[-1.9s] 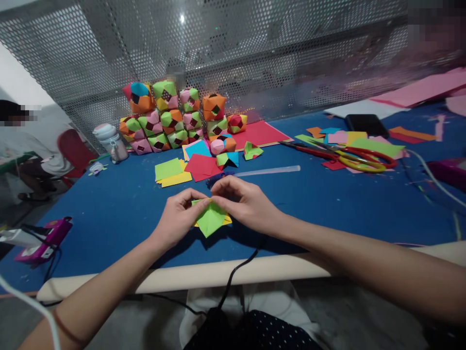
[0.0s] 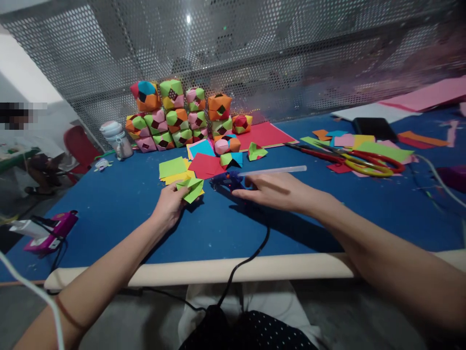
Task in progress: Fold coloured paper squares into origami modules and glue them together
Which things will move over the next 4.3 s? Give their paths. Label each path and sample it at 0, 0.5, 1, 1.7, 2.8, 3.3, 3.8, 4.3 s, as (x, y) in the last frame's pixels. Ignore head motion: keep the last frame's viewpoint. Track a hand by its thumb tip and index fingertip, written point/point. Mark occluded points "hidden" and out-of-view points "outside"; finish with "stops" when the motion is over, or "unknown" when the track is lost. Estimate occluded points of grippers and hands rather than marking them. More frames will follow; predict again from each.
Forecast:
green and yellow origami module: (192, 190) (189, 191) (191, 192) (195, 196) (197, 196) (196, 195) (193, 194) (205, 199)
blue hot glue gun: (231, 180) (229, 181) (228, 184) (225, 190) (225, 189) (226, 188) (233, 177) (228, 176)
left hand: (194, 188)/(194, 183) (195, 185)/(191, 181) (198, 190)/(195, 190) (201, 194)/(197, 196) (200, 194)/(198, 195) (201, 193)/(199, 192) (199, 190)/(196, 189) (211, 195)/(204, 192)
right hand: (234, 194)/(254, 198) (224, 189)/(228, 191) (219, 193)/(215, 189) (220, 200)/(225, 200) (219, 200)/(225, 199) (220, 199)/(226, 198) (225, 185)/(230, 190) (224, 199)/(230, 203)

